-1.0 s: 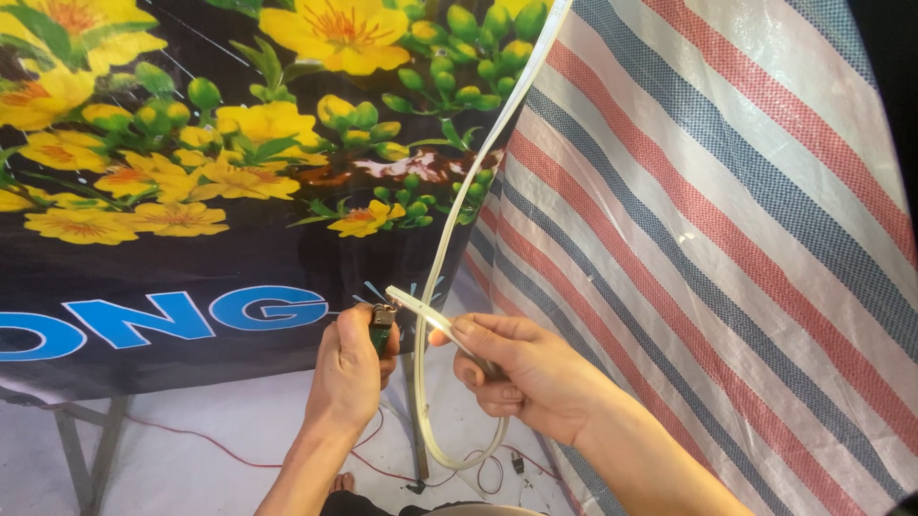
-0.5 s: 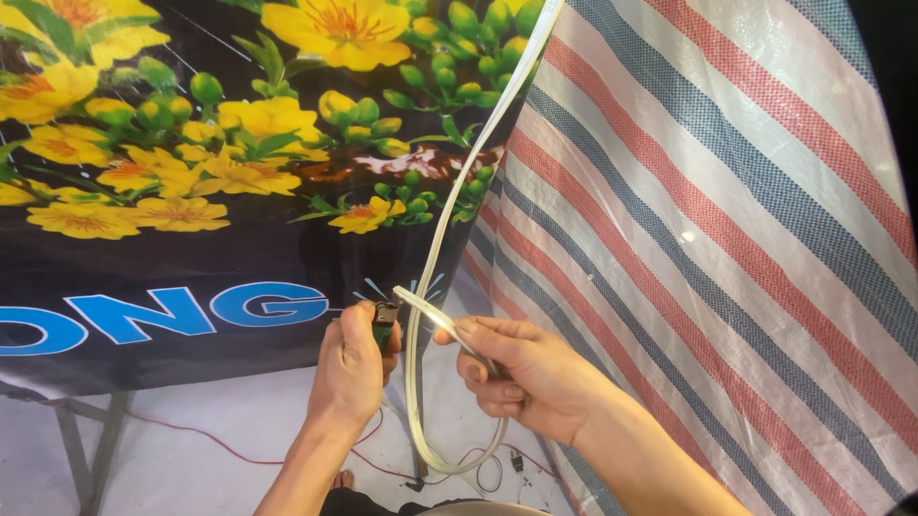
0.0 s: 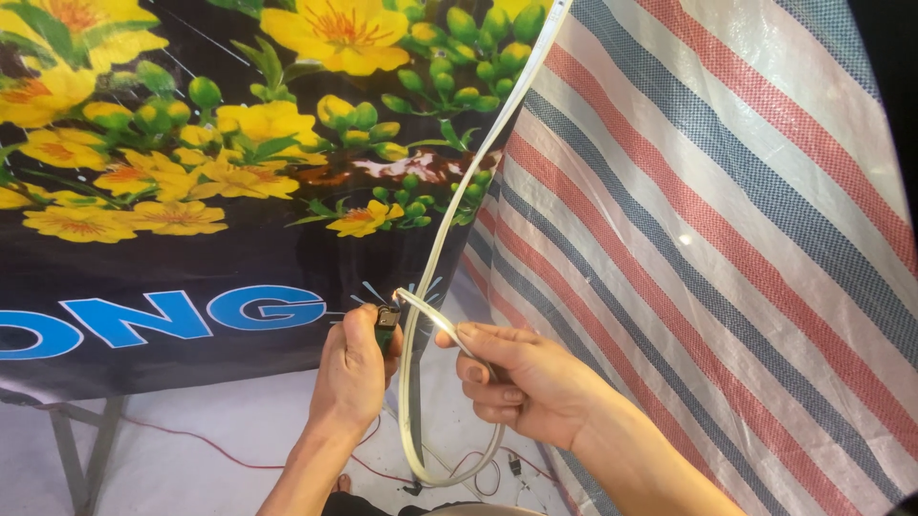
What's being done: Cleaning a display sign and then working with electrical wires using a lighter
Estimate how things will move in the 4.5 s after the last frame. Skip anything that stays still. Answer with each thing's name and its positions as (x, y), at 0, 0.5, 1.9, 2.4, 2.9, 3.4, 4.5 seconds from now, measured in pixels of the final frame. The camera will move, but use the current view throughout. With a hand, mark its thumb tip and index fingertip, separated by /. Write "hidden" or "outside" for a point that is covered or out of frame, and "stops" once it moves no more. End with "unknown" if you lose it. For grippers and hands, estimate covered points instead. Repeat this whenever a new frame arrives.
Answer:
green lighter: (386, 328) (387, 328) (387, 328) (359, 323) (388, 356) (400, 408) (331, 417)
white flat electrical cable: (423, 287) (415, 284) (414, 279) (423, 290) (468, 309) (432, 333) (358, 333)
left hand: (364, 313)/(386, 349) (365, 312)/(383, 346) (366, 311)/(394, 348) (325, 285)/(379, 341) (411, 340)/(417, 376) (440, 403)/(423, 414) (366, 415)/(366, 412)
right hand: (460, 330)/(443, 343) (459, 329)/(445, 341) (456, 329)/(443, 341) (467, 324)/(451, 334) (538, 352)/(524, 343) (578, 398)/(575, 380) (480, 417)/(486, 398)

